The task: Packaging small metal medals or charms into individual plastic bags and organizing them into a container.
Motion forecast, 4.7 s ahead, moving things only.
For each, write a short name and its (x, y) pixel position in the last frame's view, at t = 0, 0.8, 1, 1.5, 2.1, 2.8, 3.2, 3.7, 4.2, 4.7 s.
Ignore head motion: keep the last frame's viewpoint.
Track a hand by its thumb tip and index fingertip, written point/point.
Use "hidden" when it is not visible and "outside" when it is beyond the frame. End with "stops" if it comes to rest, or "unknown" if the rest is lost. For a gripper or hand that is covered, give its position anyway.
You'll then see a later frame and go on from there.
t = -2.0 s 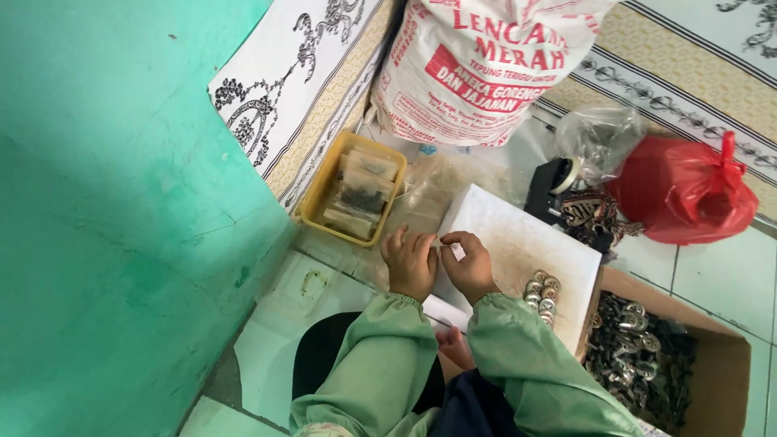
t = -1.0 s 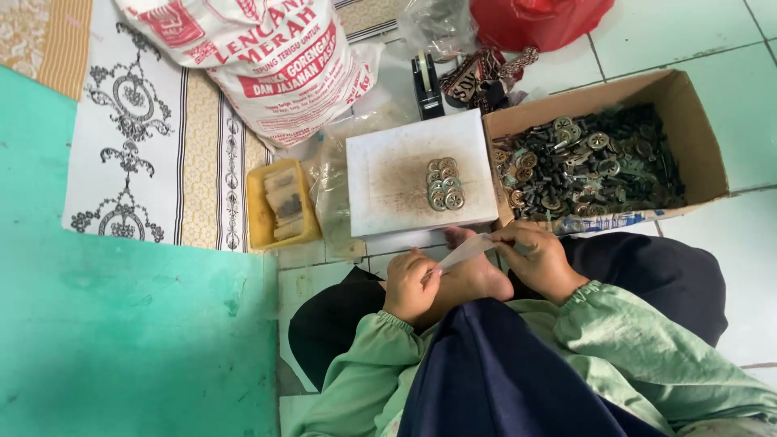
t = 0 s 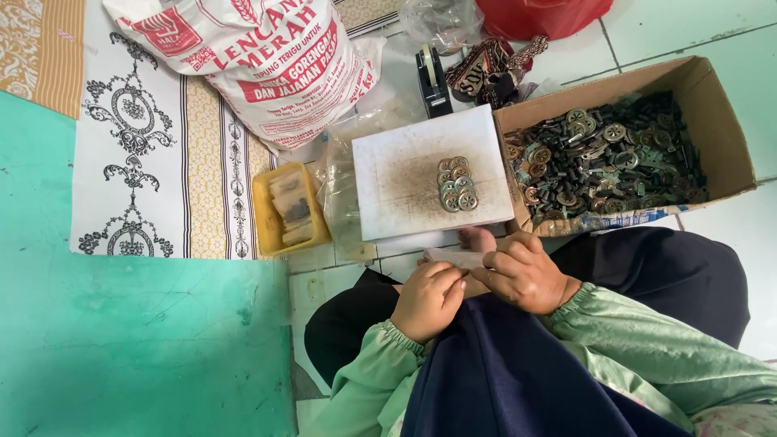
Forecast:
small clear plastic bag: (456, 259) (434, 245) (423, 251) (424, 231) (407, 214) (400, 197) (409, 201) (410, 205) (411, 199) (402, 195)
round metal medal: (467, 202) (467, 202) (467, 202) (472, 196) (418, 194) hidden hidden hidden hidden hidden
round metal medal: (464, 185) (464, 185) (464, 185) (464, 185) (464, 185) (464, 185) (466, 185) (421, 235) hidden hidden
left hand: (465, 279)/(463, 278) (427, 260)/(433, 262) (410, 265)/(420, 255) (398, 255)/(406, 236) (382, 216)/(392, 193) (377, 203)/(387, 177) (388, 206)/(394, 181) (390, 204)/(396, 179) (386, 198)/(391, 173) (384, 202)/(389, 175)
right hand: (481, 267)/(481, 273) (447, 225)/(454, 230) (463, 198)/(466, 197) (471, 209)/(474, 184) (435, 187)/(425, 195) (472, 189)/(476, 180) (474, 194)/(479, 185) (471, 174)/(472, 165) (438, 153)/(433, 149) (468, 187)/(471, 172)

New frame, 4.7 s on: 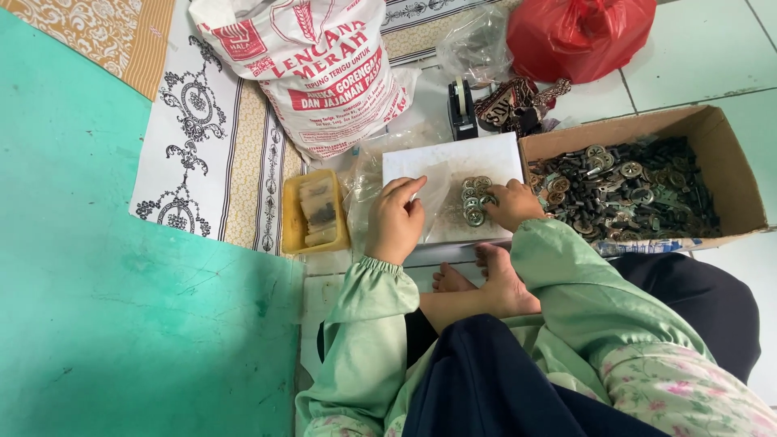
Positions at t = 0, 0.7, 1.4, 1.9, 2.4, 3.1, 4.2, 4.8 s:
round metal medal: (488, 202) (442, 180) hidden hidden hidden hidden hidden hidden
left hand: (415, 201)/(423, 177) (423, 199)/(431, 175) (418, 197)/(429, 174) (418, 198)/(426, 173) (406, 185)/(418, 158) (408, 200)/(416, 176) (403, 199)/(412, 176) (408, 203)/(416, 180)
right hand: (488, 204)/(492, 191) (456, 169)/(447, 174) (471, 224)/(487, 212) (489, 171)/(483, 168) (480, 180)/(479, 174) (476, 217)/(478, 211) (473, 212)/(474, 199) (475, 215)/(477, 200)

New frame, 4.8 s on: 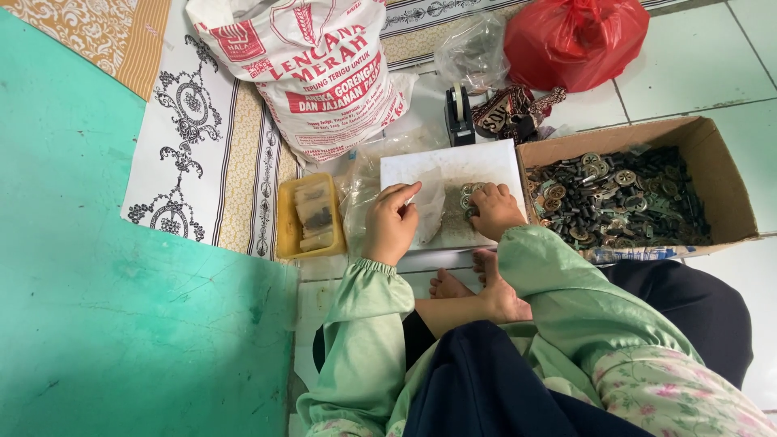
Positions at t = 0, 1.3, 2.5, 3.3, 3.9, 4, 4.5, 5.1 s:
small clear plastic bag: (429, 205) (439, 209) (439, 215) (441, 210) (440, 222) (442, 208) (439, 206) (449, 200)
round metal medal: (471, 211) (485, 213) (443, 179) hidden hidden hidden hidden hidden
round metal medal: hidden (484, 199) hidden (489, 199) (446, 194) hidden hidden hidden
left hand: (410, 206)/(418, 183) (420, 210)/(428, 187) (421, 202)/(431, 180) (421, 209)/(430, 186) (423, 206)/(432, 184) (419, 202)/(429, 179) (416, 206)/(427, 184) (426, 192)/(439, 175)
right hand: (473, 219)/(474, 204) (483, 220)/(497, 209) (450, 183)/(449, 176) (485, 205)/(494, 196) (449, 180)/(444, 176) (464, 167)/(460, 162) (490, 192)/(489, 183) (494, 186)/(490, 179)

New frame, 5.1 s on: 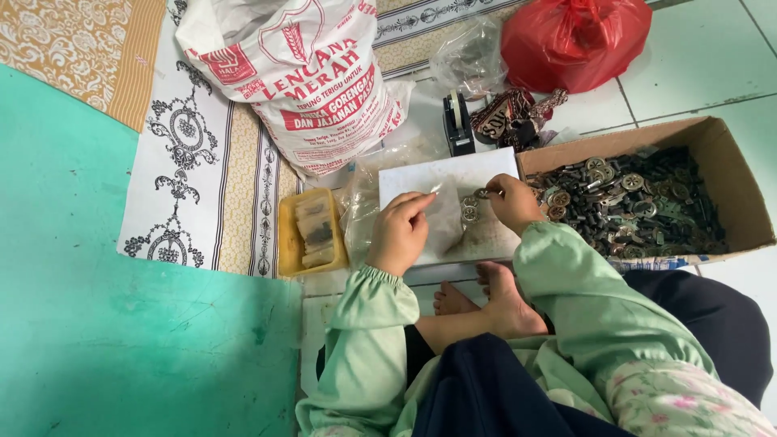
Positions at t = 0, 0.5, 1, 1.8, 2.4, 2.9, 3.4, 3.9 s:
small clear plastic bag: (443, 218) (443, 217) (448, 218) (441, 229) (431, 229) (434, 232) (439, 235) (438, 240)
round metal medal: (469, 214) (469, 214) (479, 206) (461, 191) hidden hidden hidden hidden
left hand: (419, 212)/(431, 194) (418, 208)/(430, 187) (420, 209)/(434, 189) (419, 229)/(430, 208) (403, 217)/(419, 199) (408, 228)/(420, 208) (421, 237)/(423, 212) (417, 244)/(422, 220)
right hand: (494, 195)/(489, 187) (460, 181)/(450, 179) (480, 211)/(480, 206) (469, 188)/(472, 181) (490, 188)/(489, 181) (473, 206)/(474, 192) (471, 209)/(474, 194) (472, 211)/(479, 199)

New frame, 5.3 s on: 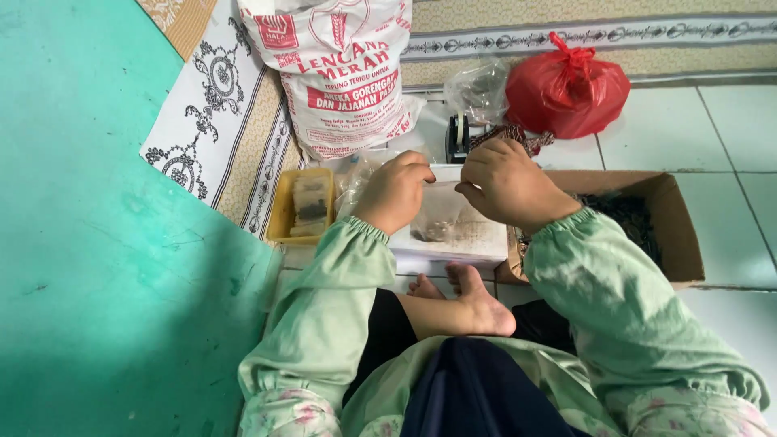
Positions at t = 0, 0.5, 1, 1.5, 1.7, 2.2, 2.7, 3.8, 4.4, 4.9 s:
small clear plastic bag: (439, 210) (465, 210) (486, 210) (475, 225) (488, 221) (477, 167) (469, 212) (468, 204) (470, 214) (473, 218)
left hand: (418, 177)/(429, 182) (453, 218)/(423, 149) (486, 253)/(479, 245) (469, 196)/(465, 204) (471, 196)/(475, 205) (464, 147)/(467, 148) (453, 250)/(450, 253) (471, 221)/(473, 192) (468, 230)/(473, 202) (464, 243)/(470, 217)
right hand: (460, 184)/(469, 181) (492, 190)/(498, 183) (514, 186)/(524, 184) (508, 201)/(514, 195) (517, 217)/(520, 163) (506, 151)/(508, 144) (489, 253)/(488, 248) (476, 221)/(476, 193) (473, 220)/(475, 193) (476, 257)/(478, 225)

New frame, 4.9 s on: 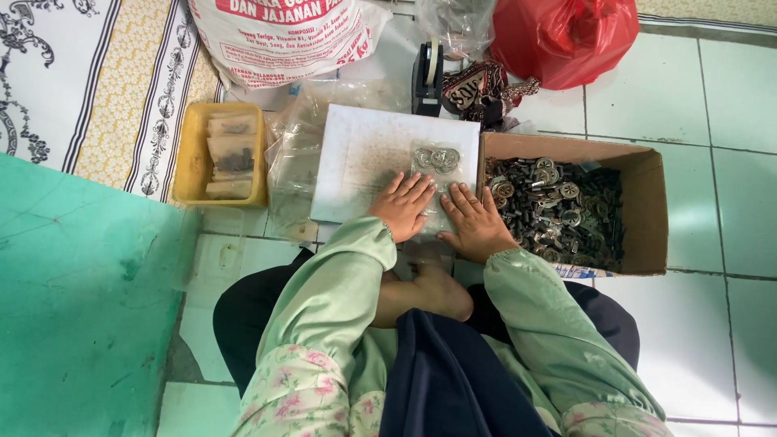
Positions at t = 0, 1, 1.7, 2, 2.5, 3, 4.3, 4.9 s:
small clear plastic bag: (437, 189) (434, 203) (431, 194) (432, 193) (431, 193) (431, 205) stops
left hand: (424, 218)/(433, 188) (413, 236)/(411, 233) (410, 218)/(409, 207) (417, 232)/(411, 227) (420, 225)/(410, 229) (420, 248)/(414, 236) (427, 231)/(420, 227) (426, 223)/(421, 220)
right hand: (437, 237)/(442, 198) (457, 239)/(458, 236) (446, 221)/(459, 227) (449, 221)/(462, 219) (440, 239)/(442, 225) (448, 243)/(447, 239) (447, 224)/(450, 220) (445, 230)/(445, 221)

